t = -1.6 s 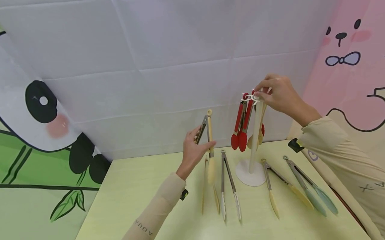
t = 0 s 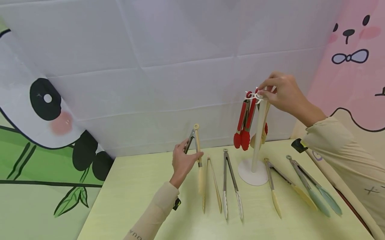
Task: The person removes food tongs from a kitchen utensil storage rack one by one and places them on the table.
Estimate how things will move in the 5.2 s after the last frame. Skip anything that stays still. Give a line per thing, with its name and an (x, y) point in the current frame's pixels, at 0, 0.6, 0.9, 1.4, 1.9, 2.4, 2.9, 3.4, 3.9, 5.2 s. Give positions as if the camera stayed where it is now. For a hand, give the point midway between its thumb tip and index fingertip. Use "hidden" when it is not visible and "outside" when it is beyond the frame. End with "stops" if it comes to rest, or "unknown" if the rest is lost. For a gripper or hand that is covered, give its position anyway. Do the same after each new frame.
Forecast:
steel tongs with pale yellow tips: (197, 155) (193, 159) (193, 162) (193, 167) (194, 170) (194, 173) (195, 175) (196, 177) (197, 179) (197, 181)
left hand: (191, 145) (186, 150) (185, 152) (186, 156) (186, 160) (187, 162) (187, 164) (187, 166) (187, 168) (185, 163)

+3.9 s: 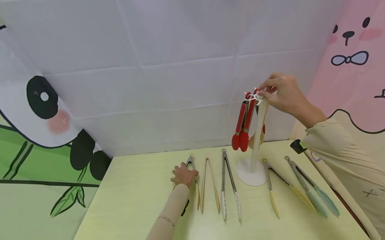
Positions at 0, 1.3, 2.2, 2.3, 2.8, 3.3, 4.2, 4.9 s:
left hand: (186, 168) (184, 163) (191, 145) (192, 143) (196, 137) (203, 131) (218, 124) (234, 126)

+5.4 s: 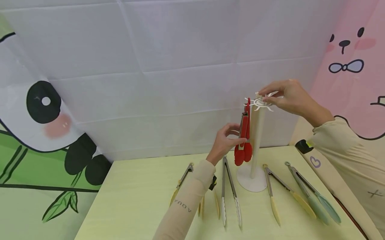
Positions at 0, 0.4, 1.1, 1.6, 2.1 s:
red silicone and steel tongs: (242, 134) (241, 134) (234, 136) (225, 136) (218, 140)
left hand: (238, 133) (236, 133) (228, 132) (221, 132) (215, 136)

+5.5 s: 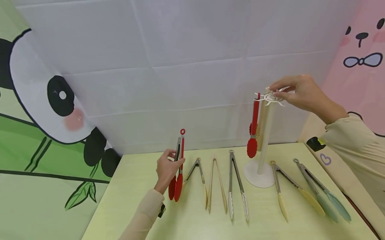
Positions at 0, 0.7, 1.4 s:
red silicone and steel tongs: (179, 165) (172, 170) (170, 174)
left hand: (175, 155) (169, 160) (166, 164)

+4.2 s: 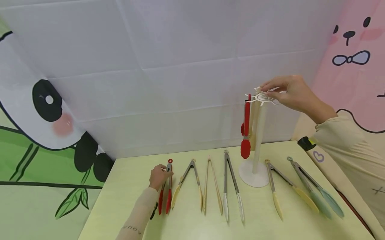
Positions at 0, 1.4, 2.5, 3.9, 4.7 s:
left hand: (164, 170) (188, 139) (210, 126) (236, 120) (242, 121)

